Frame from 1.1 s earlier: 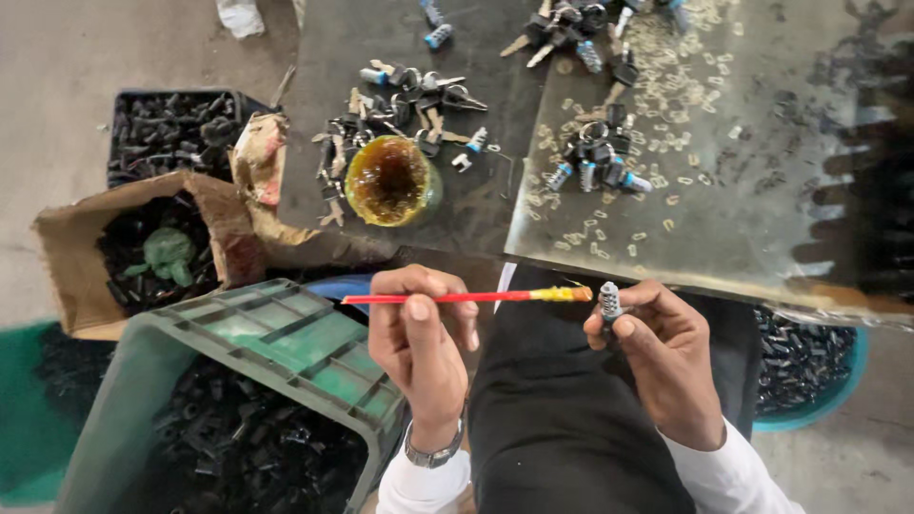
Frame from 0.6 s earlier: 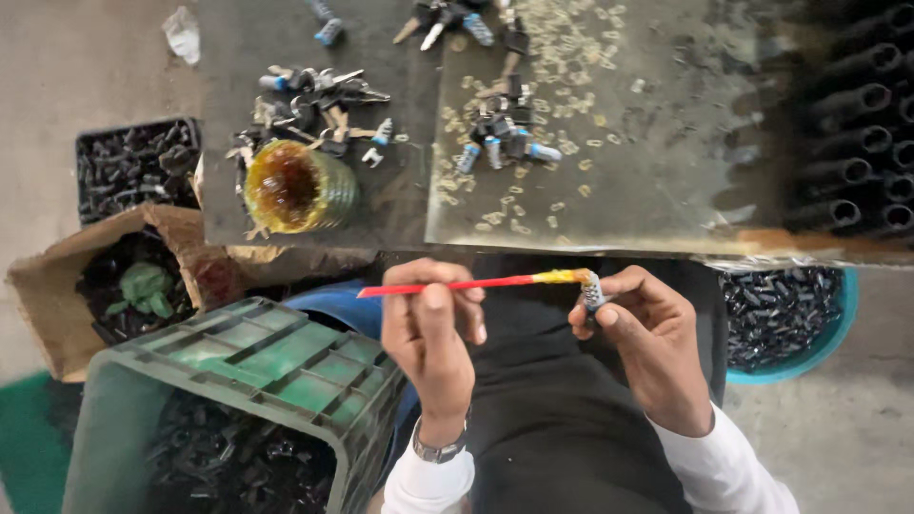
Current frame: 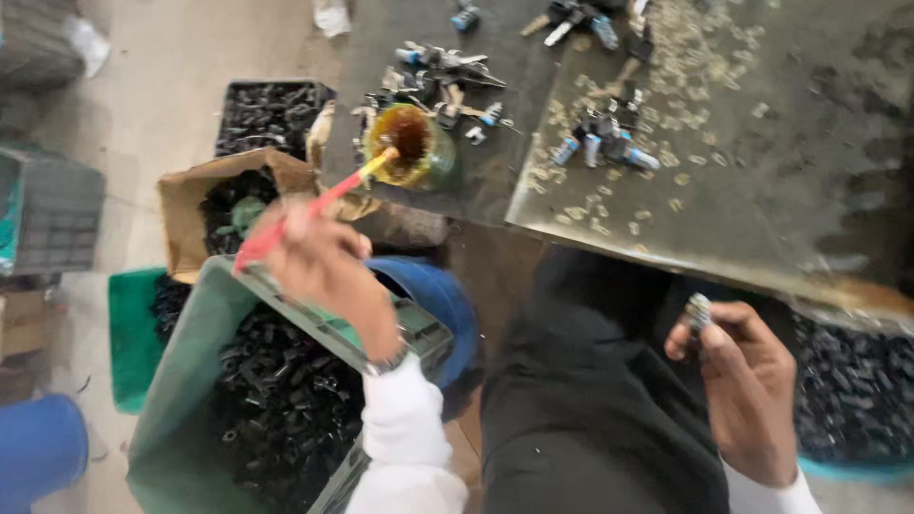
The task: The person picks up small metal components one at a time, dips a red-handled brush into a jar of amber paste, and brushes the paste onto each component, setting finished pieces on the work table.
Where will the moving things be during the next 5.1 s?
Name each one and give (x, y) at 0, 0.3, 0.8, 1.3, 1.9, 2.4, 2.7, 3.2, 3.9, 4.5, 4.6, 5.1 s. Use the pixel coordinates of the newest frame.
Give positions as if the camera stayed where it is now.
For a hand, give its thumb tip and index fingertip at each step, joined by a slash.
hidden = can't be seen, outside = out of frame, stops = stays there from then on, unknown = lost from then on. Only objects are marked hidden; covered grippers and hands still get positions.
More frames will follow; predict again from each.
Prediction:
red-handled brush: (320, 203) (314, 163) stops
metal lock cylinder with key: (697, 314) (787, 361) outside hidden hidden hidden hidden hidden hidden hidden hidden hidden
metal lock cylinder with key: (641, 157) (641, 157) (640, 142) (726, 316) (761, 360) (755, 327) (737, 321) (718, 312) (719, 306) (745, 294) (745, 298) (736, 311)
left hand: (297, 214)/(299, 211) (453, 222)/(459, 217) (639, 152)/(662, 118) (757, 320)/(756, 276) (668, 190)/(695, 165) (668, 272)/(683, 242) (668, 272)/(678, 259) (691, 311)/(691, 302) (666, 290)/(669, 284) (687, 287)/(692, 277) (706, 291)/(713, 279) (740, 312)/(753, 297)
right hand: (716, 331)/(699, 316) (792, 374)/(789, 359) outside (750, 377)/(809, 345) (754, 367)/(722, 346) (756, 329)/(710, 320) (754, 328)/(714, 333) (733, 318)/(702, 319) (743, 309)/(706, 308) (763, 320)/(738, 300) (768, 324)/(750, 303) (744, 337)/(742, 314)

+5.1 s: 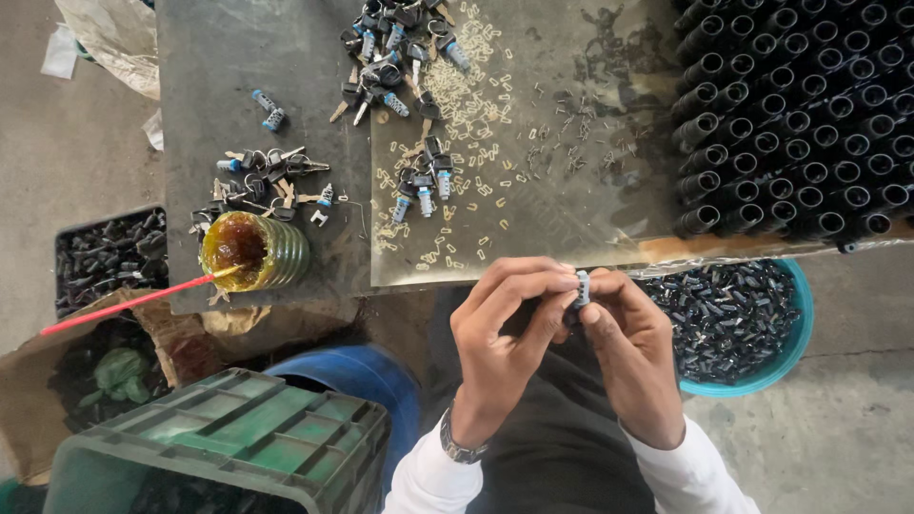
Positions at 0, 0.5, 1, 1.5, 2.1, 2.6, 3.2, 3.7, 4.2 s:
red-handled brush: (143, 300) (143, 300) (143, 300) (143, 300) (153, 283) (296, 323) (418, 306) (384, 318) (157, 305)
metal lock cylinder with key: (581, 290) (577, 286) (545, 320) (543, 321) (537, 315) (502, 314) (536, 312) (540, 310) (590, 311)
left hand: (566, 292)/(566, 278) (561, 292)/(557, 289) (539, 319)/(528, 312) (334, 314)/(324, 303) (147, 273)/(130, 265) (246, 328)/(272, 319) (387, 304)/(401, 303) (341, 314)/(360, 311) (154, 313)/(139, 324)
right hand: (588, 310)/(580, 291) (581, 308)/(582, 296) (547, 336)/(550, 328) (548, 331)/(537, 323) (547, 330)/(529, 308) (520, 327)/(512, 314) (555, 325)/(549, 315) (558, 320)/(552, 312) (600, 323)/(585, 303)

